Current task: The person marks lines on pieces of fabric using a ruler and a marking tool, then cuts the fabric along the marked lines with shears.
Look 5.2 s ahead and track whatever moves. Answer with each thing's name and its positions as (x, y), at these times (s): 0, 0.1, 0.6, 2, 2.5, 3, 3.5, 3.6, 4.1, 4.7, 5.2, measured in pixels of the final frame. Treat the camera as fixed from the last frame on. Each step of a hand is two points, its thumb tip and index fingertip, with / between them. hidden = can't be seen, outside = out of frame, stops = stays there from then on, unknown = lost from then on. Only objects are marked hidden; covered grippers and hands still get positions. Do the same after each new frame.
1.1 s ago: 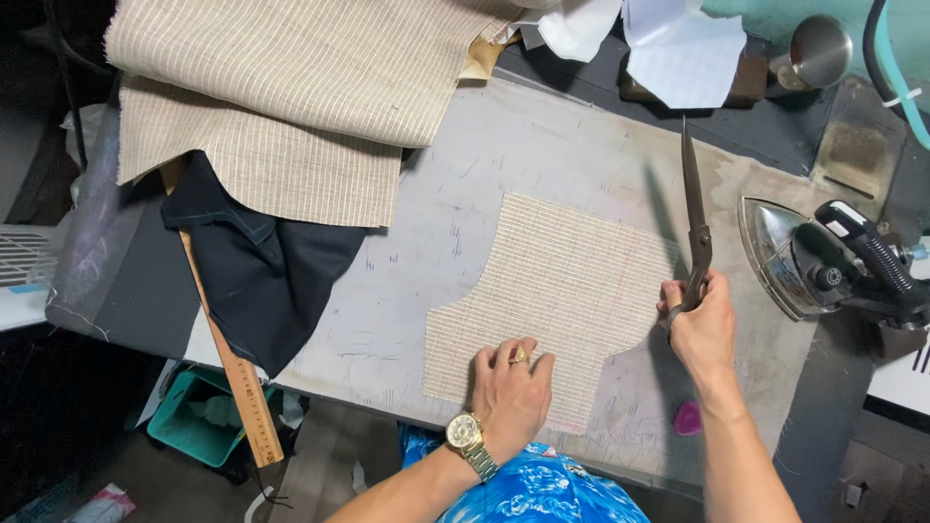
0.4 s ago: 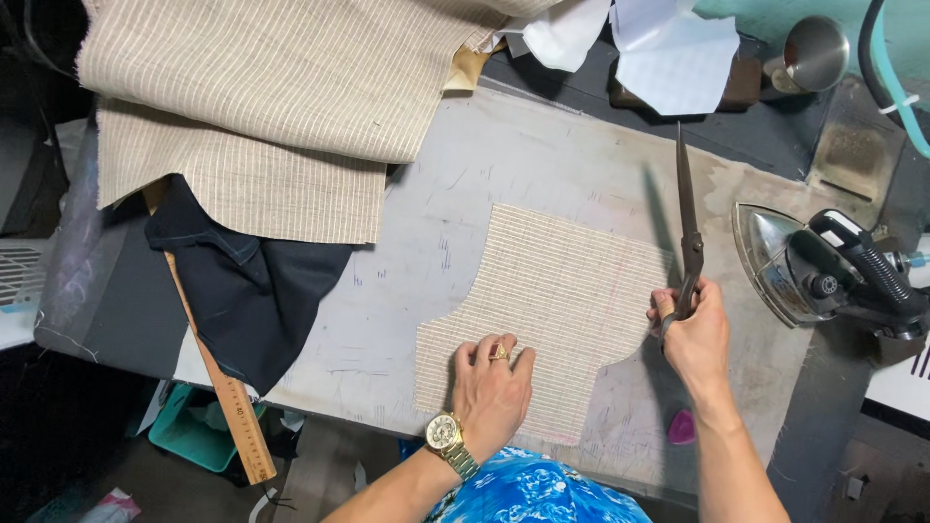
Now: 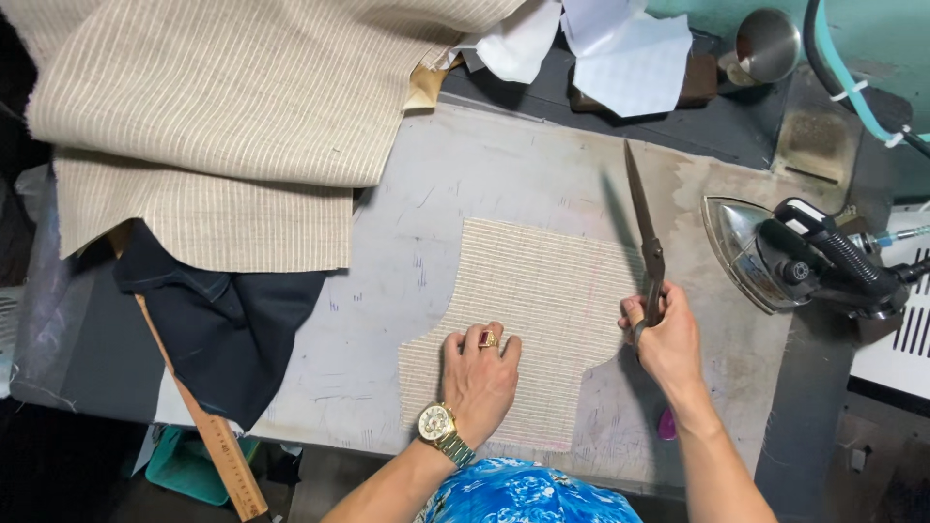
large dark tailor's shears: (651, 250) (652, 252) (648, 256) outside outside (538, 515) (542, 514) (541, 514) (544, 515) (553, 490) (556, 466)
left hand: (508, 360)/(514, 345) (510, 360)/(513, 346) (514, 336)/(519, 323) (501, 370)/(514, 349) (505, 361)/(518, 323) stops
right hand: (628, 299)/(644, 284) (628, 301)/(644, 286) (634, 306)/(645, 291) outside outside outside outside outside outside outside outside/(526, 501)

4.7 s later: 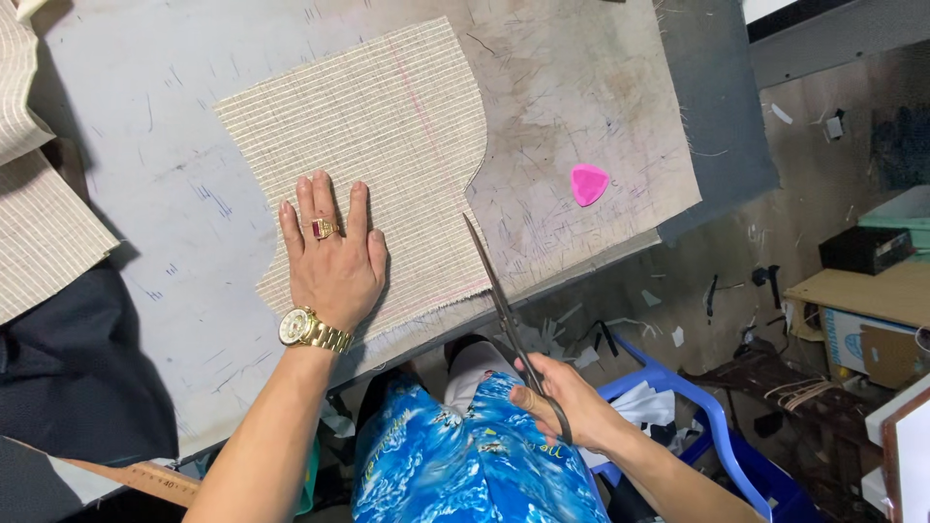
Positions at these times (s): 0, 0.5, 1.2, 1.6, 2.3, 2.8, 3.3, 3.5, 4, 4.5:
large dark tailor's shears: (507, 320) (499, 298) (499, 295) (490, 268) (490, 264) (475, 234) (464, 206) (461, 202) (452, 176) (449, 171)
right hand: (509, 389)/(506, 373) (499, 374)/(497, 346) (505, 363)/(495, 337) (486, 328)/(484, 324) (485, 318)/(485, 321) (468, 285)/(477, 306) (460, 257)/(468, 279) (457, 249)/(467, 274) (451, 227)/(462, 252) (443, 217)/(460, 245)

